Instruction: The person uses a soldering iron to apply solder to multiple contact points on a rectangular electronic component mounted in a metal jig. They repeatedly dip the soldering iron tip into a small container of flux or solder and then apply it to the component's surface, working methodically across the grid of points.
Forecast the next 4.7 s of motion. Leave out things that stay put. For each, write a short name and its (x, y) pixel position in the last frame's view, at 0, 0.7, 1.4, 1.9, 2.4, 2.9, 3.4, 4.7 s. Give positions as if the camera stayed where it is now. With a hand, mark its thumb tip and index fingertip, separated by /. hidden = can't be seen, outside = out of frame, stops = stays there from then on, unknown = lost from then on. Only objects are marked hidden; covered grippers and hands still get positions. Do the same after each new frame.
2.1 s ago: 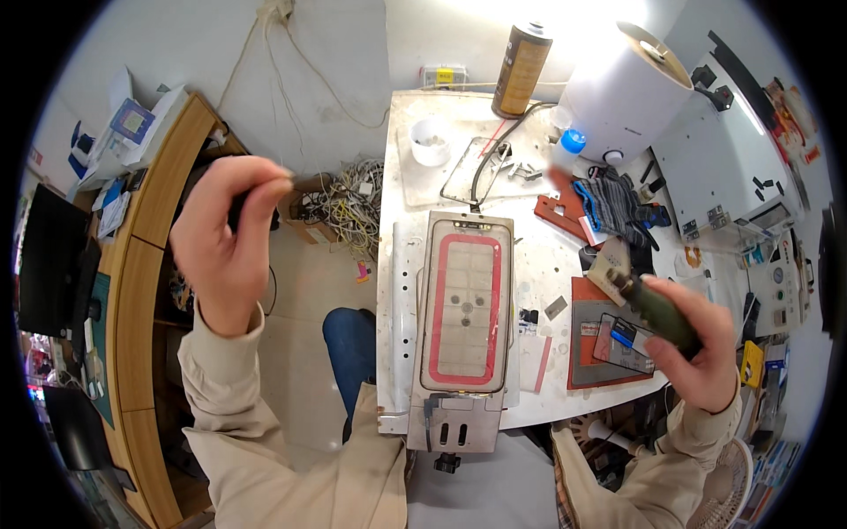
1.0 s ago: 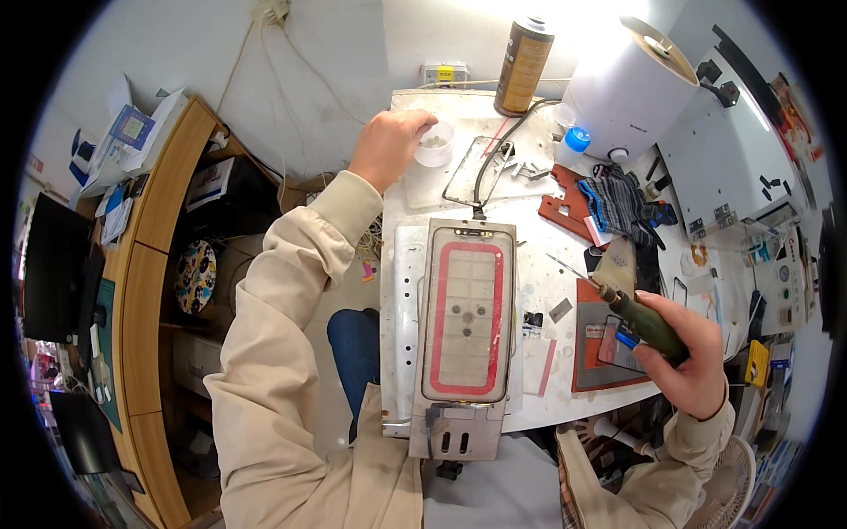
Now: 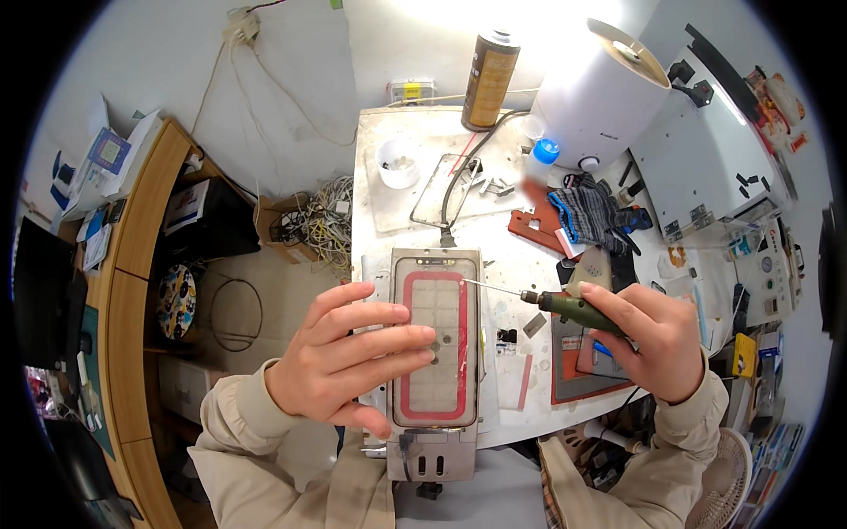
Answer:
green rotary tool with thin metal bit: (578, 311) (579, 310) (559, 371) (580, 341) (575, 318) (572, 325) (564, 342) (566, 386)
left hand: (393, 454)/(414, 355) (393, 452)/(412, 355) (424, 359)/(431, 347) (382, 147)/(374, 148) (386, 181)/(393, 177) (388, 420)/(411, 345) (397, 411)/(407, 343) (417, 396)/(401, 337)
right hand: (603, 336)/(586, 287) (599, 337)/(584, 288) (590, 386)/(571, 341) (594, 367)/(587, 314) (596, 345)/(584, 295) (594, 349)/(579, 301) (590, 365)/(570, 321) (595, 397)/(576, 370)

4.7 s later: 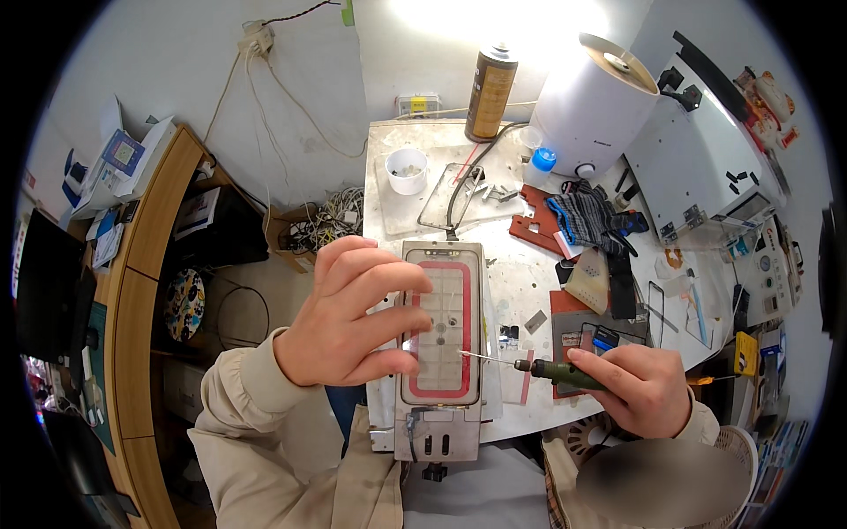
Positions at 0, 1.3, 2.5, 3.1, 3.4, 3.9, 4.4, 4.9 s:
green rotary tool with thin metal bit: (565, 374) (562, 401) (571, 390) (595, 359) (578, 389) (581, 397) (577, 400) (574, 400)
left hand: (425, 374)/(410, 324) (436, 347)/(419, 318) (431, 364)/(455, 355) (392, 150)/(392, 146) (401, 152)/(409, 140) (391, 209)/(406, 201) (384, 453)/(420, 378) (383, 453)/(419, 378)
right hand: (595, 386)/(574, 356) (586, 411)/(576, 379) (578, 418)/(567, 363) (600, 387)/(594, 336) (606, 404)/(587, 364) (617, 402)/(589, 373) stops

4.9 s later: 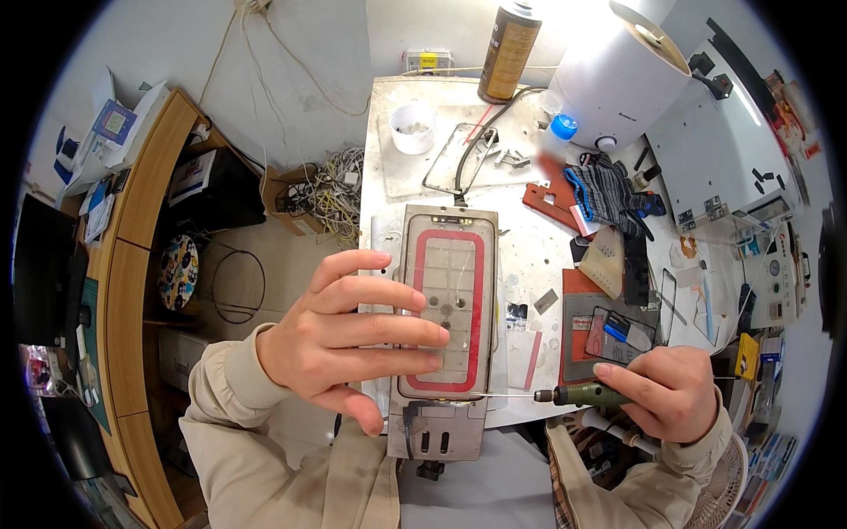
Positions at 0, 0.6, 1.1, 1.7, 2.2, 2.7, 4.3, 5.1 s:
green rotary tool with thin metal bit: (585, 394) (581, 395) (577, 396) (579, 390) (574, 390) (573, 393) (615, 374) (576, 395)
right hand: (623, 400)/(599, 371) (620, 403)/(596, 372) (620, 405)/(592, 372) (621, 399)/(594, 364) (612, 402)/(592, 366) (617, 403)/(588, 369) (623, 396)/(611, 346) (616, 403)/(593, 370)

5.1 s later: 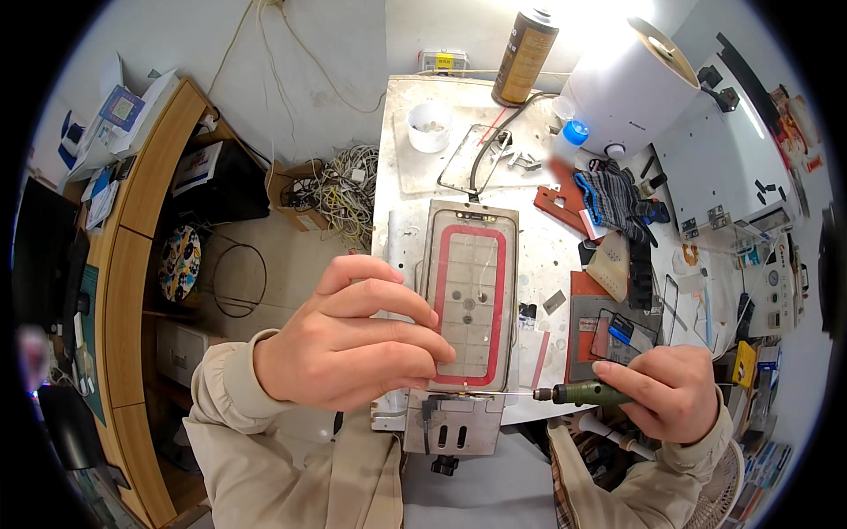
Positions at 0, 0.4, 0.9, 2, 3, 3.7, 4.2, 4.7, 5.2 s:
green rotary tool with thin metal bit: (585, 393) (584, 388) (603, 326) (591, 363) (653, 331) (596, 341) (588, 322) stops
left hand: (425, 379)/(420, 368) (427, 376)/(424, 368) (441, 365)/(447, 353) (455, 357)/(464, 345) (375, 166)/(377, 160) (418, 114)/(422, 108) (411, 379)/(431, 313) stops
right hand: (622, 401)/(602, 368) (626, 394)/(601, 361) (619, 353)/(615, 301) (619, 379)/(607, 342) (639, 362)/(650, 305) (617, 367)/(613, 315) (611, 354)/(604, 297) stops

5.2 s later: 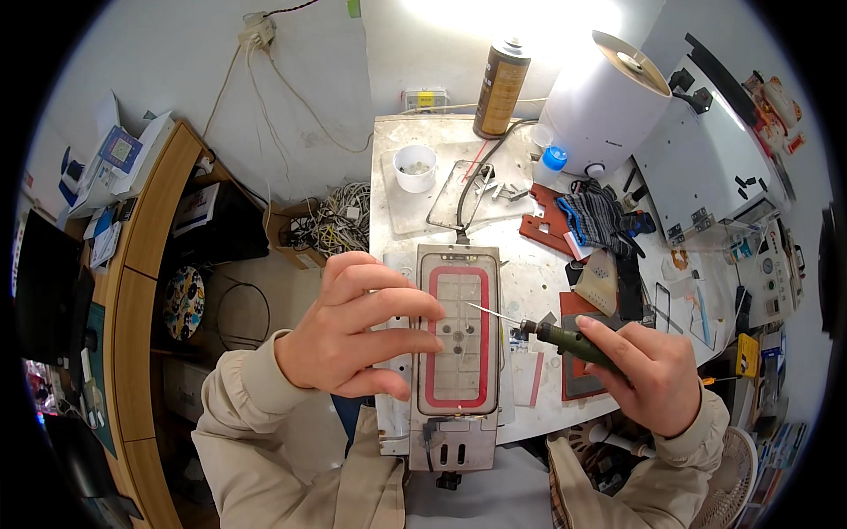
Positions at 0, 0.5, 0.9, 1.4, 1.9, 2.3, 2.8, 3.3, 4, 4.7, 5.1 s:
green rotary tool with thin metal bit: (572, 341) (566, 361) (567, 373) (563, 392) (563, 400) (583, 382) (576, 410) (582, 392) (575, 400) (592, 388) (593, 399)
left hand: (416, 408)/(424, 343) (417, 408)/(422, 343) (413, 412)/(426, 342) (416, 411)/(421, 342) (423, 413)/(418, 340) (444, 366)/(438, 338) (442, 385)/(448, 379) (421, 419)/(390, 384) (431, 423)/(409, 391) (449, 408)/(458, 384) (427, 377)/(426, 368)
right hand: (596, 373)/(582, 321) (592, 386)/(581, 340) (591, 396)/(579, 355) (592, 408)/(578, 372) (594, 416)/(578, 380) (602, 400)/(594, 359) (588, 438)/(576, 379) (611, 407)/(593, 371) (611, 412)/(586, 375) (615, 405)/(604, 364) (609, 419)/(600, 366)

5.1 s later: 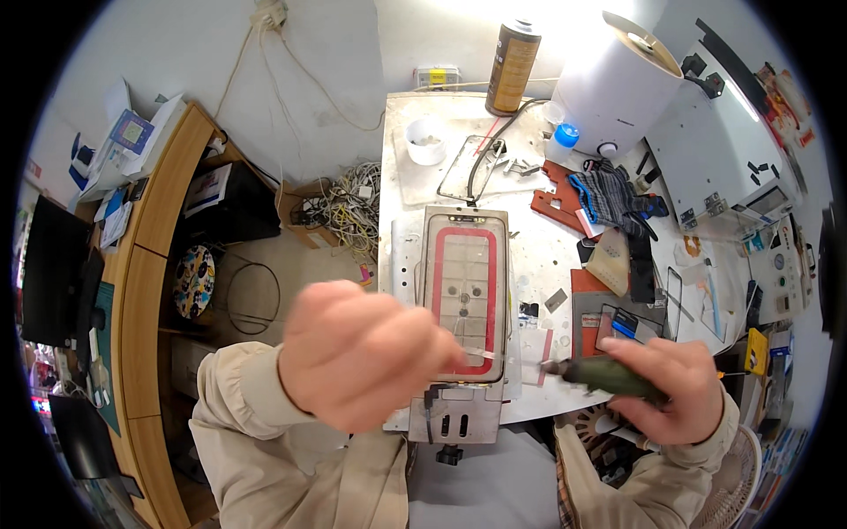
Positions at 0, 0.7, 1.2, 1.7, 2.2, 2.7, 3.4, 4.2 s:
green rotary tool with thin metal bit: (605, 376) (648, 351) (589, 377) (579, 377) (579, 379) (579, 379) (588, 371) (635, 354)
left hand: (432, 340)/(431, 327) (421, 128)/(424, 122) (424, 125)/(424, 122) (390, 407)/(430, 347) (409, 411)/(431, 349) (422, 393)/(432, 349) (433, 386)/(433, 346) (372, 252)/(363, 253)
right hand: (620, 399)/(612, 339) (641, 381)/(648, 324) (617, 393)/(601, 349) (611, 391)/(596, 350) (615, 394)/(592, 352) (620, 395)/(593, 353) (619, 391)/(597, 345) (630, 391)/(628, 327)

